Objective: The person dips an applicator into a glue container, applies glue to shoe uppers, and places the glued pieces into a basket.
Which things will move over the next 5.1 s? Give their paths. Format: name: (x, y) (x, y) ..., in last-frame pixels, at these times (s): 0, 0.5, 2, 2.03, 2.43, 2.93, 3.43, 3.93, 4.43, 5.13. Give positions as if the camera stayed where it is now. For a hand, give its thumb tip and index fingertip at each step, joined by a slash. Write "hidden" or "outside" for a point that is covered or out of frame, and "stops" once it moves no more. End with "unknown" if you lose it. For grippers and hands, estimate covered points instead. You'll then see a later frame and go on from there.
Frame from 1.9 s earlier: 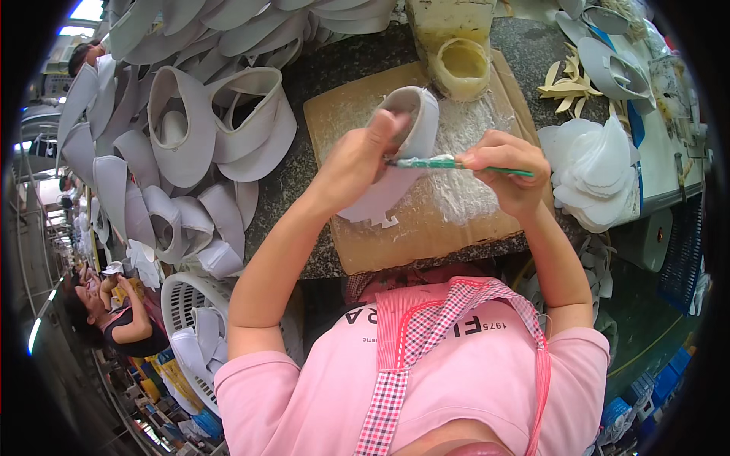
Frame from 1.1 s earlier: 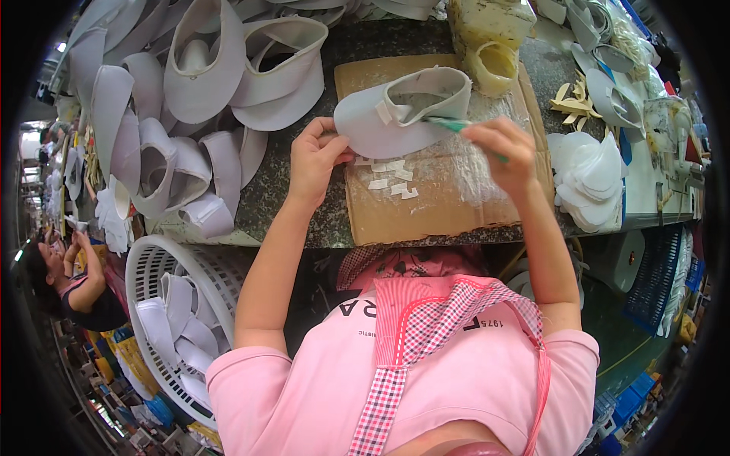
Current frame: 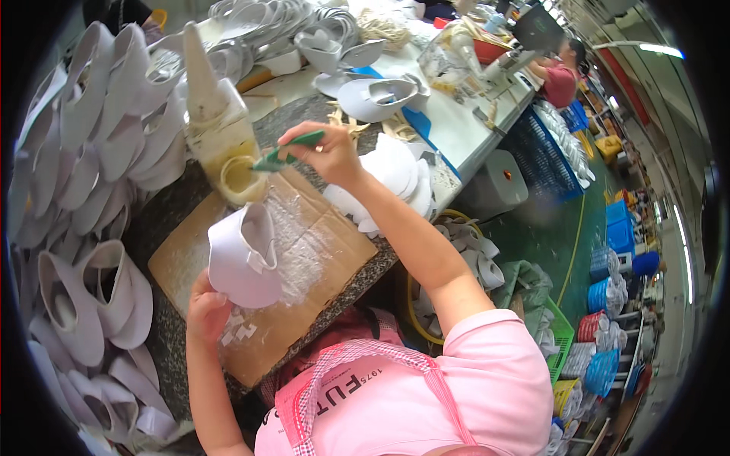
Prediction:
green glue brush: (287, 149) (286, 159) (242, 238) (242, 240) (254, 251) (231, 252) (195, 245) (200, 269) (213, 282) (211, 326)
white shoe upper: (244, 253) (230, 247) (184, 247) (184, 247) (175, 270) (194, 273) (198, 290) (201, 295) (203, 296) (199, 303)
left hand: (222, 299)/(227, 270) (200, 279)/(200, 264) (157, 245)/(161, 241) (157, 244)/(161, 240) (133, 261)/(138, 250) (259, 324)/(254, 321) (248, 347)/(243, 336) (219, 347)/(205, 324) (221, 353)/(212, 333) (226, 356)/(219, 345)
right hand: (292, 154)/(285, 146) (293, 155)/(288, 147) (253, 240)/(239, 241) (252, 242)/(238, 242) (263, 229)/(255, 227) (234, 236)/(227, 228) (195, 245)/(196, 241) (193, 266)/(191, 264) (211, 276)/(203, 275) (224, 319)/(209, 333)

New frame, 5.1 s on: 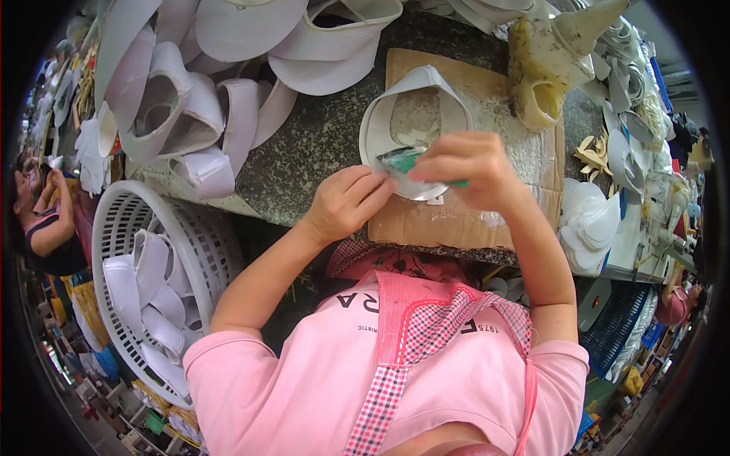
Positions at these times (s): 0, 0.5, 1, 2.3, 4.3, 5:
green glue brush: (420, 163) (435, 168) (499, 215) (529, 237) (549, 225) (591, 287)
white shoe upper: (413, 131) (416, 133) (422, 99) outside hidden hidden
left hand: (375, 194)/(388, 180) (378, 201)/(392, 187) (380, 105)/(378, 97) unknown
right hand: (436, 171)/(416, 166) (454, 180)/(443, 172) (523, 202)/(518, 192) (548, 234)/(548, 227) (567, 222)/(568, 211) (605, 296)/(604, 289)

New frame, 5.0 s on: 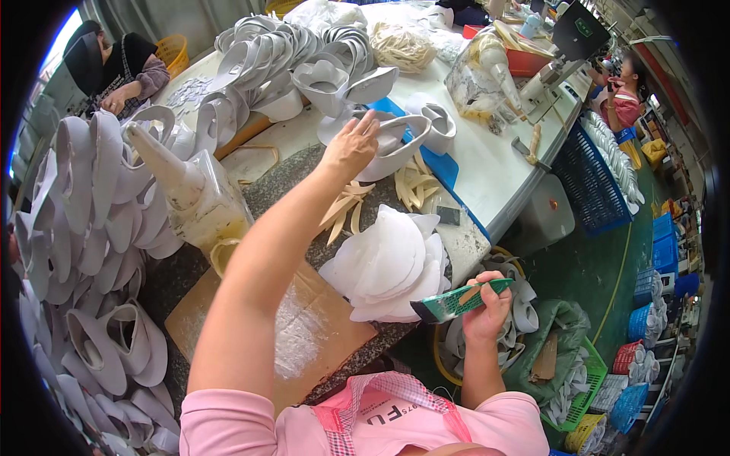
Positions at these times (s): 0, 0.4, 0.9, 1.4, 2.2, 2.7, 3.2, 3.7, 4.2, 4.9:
green glue brush: (460, 300) (414, 302) (236, 256) (255, 293) (236, 329) (244, 267) (212, 335) (240, 358) (280, 238) (284, 297)
white shoe upper: (388, 145) (142, 269) (189, 373) (192, 366) (202, 352) (187, 361) (179, 358) (180, 351) (181, 341) (187, 331)
left hand: (360, 145)/(373, 132) (181, 282)/(148, 264) (212, 368)/(199, 365) (223, 378)/(211, 373) (222, 375)/(220, 364) (199, 368)/(192, 344) (148, 357)/(197, 323) (143, 346)/(185, 316) (174, 322)/(187, 333) (219, 361)/(215, 345)
right hand: (487, 286)/(483, 277) (438, 283)/(435, 270) (239, 242)/(229, 238) (259, 284)/(252, 276) (239, 321)/(229, 322) (250, 252)/(244, 245) (217, 334)/(209, 327) (243, 349)/(235, 346) (285, 227)/(280, 220) (303, 279)/(293, 269)

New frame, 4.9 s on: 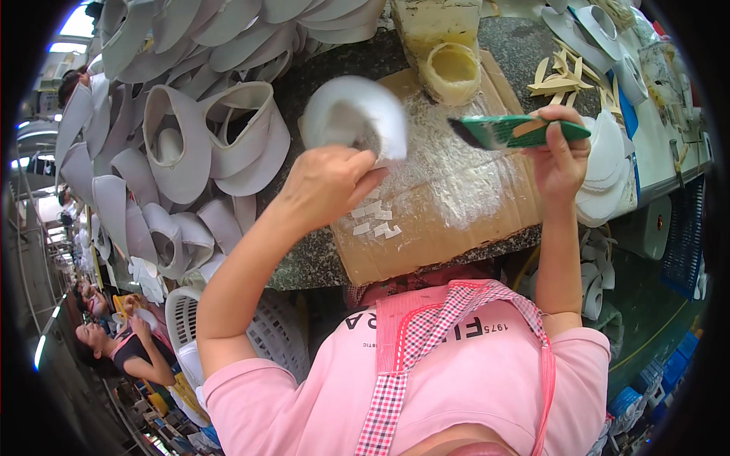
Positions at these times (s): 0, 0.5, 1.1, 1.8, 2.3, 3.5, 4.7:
green glue brush: (516, 131) (459, 128) (456, 181) (458, 183) (431, 227) (501, 144) (501, 59)
white shoe upper: (356, 123) (365, 192) (373, 177) (393, 172) (380, 171) (380, 153) (293, 114)
left hand: (368, 181)/(371, 158) (372, 179)/(374, 148) (377, 193)/(394, 147) (374, 97)/(432, 129) (323, 212)/(315, 213) (334, 196)/(339, 181) (209, 174)/(204, 156)
right hand: (553, 122)/(543, 107) (495, 132)/(486, 115) (483, 186)/(475, 182) (465, 202)/(462, 189) (448, 245)/(440, 235) (504, 144)/(499, 136) (512, 48)/(507, 39)

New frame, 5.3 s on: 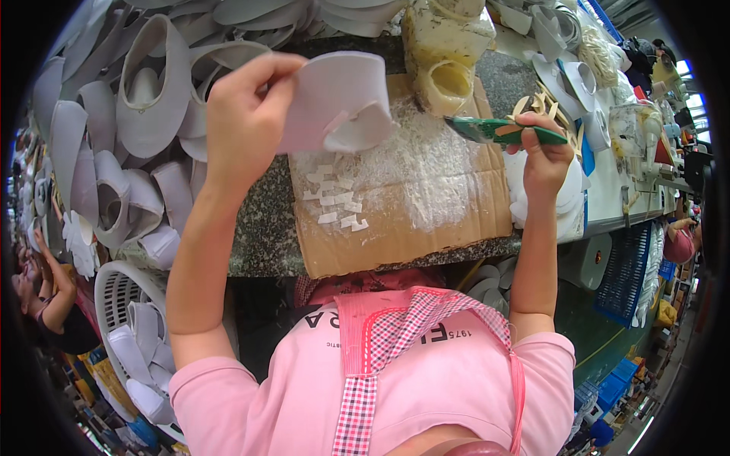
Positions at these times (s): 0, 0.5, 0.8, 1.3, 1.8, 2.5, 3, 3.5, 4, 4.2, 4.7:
green glue brush: (504, 131) (384, 157) (453, 159) (475, 195) (377, 118) (484, 99) (515, 124) (373, 119) (367, 157) (379, 189) (448, 160)
white shoe upper: (336, 103) (363, 114) (359, 105) (318, 59) (349, 139) (336, 147) (347, 137) (355, 157) (358, 159) (361, 161) (351, 149)
left hand: (289, 78)/(304, 68) (328, 80)/(344, 74) (305, 94)/(341, 80) (245, 108)/(260, 84) (356, 235)/(358, 223) (308, 201)/(321, 182) (321, 200)/(335, 183) (338, 227)/(349, 204) (338, 234)/(345, 214) (338, 234)/(346, 214) (326, 211)/(336, 200)
right hand: (525, 128)/(518, 120) (392, 166)/(385, 156) (480, 137)/(465, 130) (502, 172)/(491, 168) (385, 109)/(380, 102) (497, 82)/(493, 81) (538, 115)/(533, 107) (377, 118)/(376, 110) (372, 164)/(362, 162) (386, 186)/(374, 185) (465, 160)/(462, 147)

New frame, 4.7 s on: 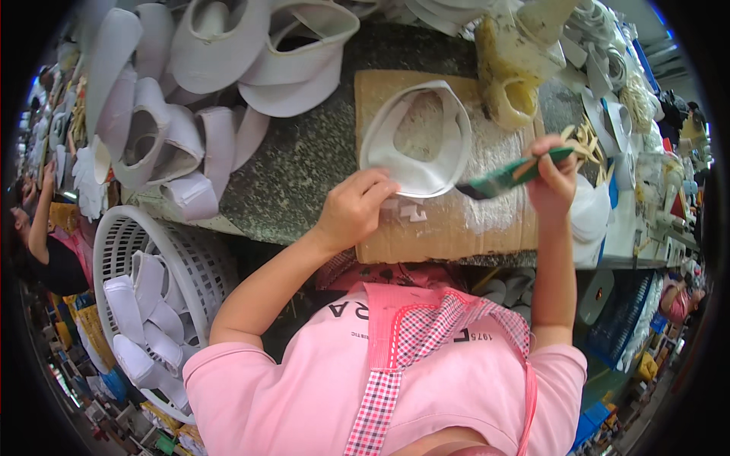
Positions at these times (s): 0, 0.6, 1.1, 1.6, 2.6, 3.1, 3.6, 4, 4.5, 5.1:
green glue brush: (513, 173) (526, 201) (527, 175) (517, 170) (526, 165) (525, 165) (537, 177) (621, 201) (614, 115) (642, 209)
white shoe upper: (415, 140) outside (48, 299) (109, 305) (127, 384) (127, 384) (127, 384) hidden hidden hidden
white shoe upper: (618, 128) (618, 128) (618, 128) (618, 128) (618, 128) (618, 128) (618, 128) (618, 128) (616, 124) (642, 107)
left hand: (382, 196)/(397, 186) (110, 56)/(123, 30) unknown
right hand: (529, 177)/(528, 165) (546, 188)/(539, 181) (551, 174)/(542, 159) (546, 174)/(536, 156) (555, 184)/(546, 167) (556, 184)/(547, 166) (560, 192)/(553, 174) (646, 227)/(642, 207) (623, 94)/(616, 97) (659, 177)/(648, 182)

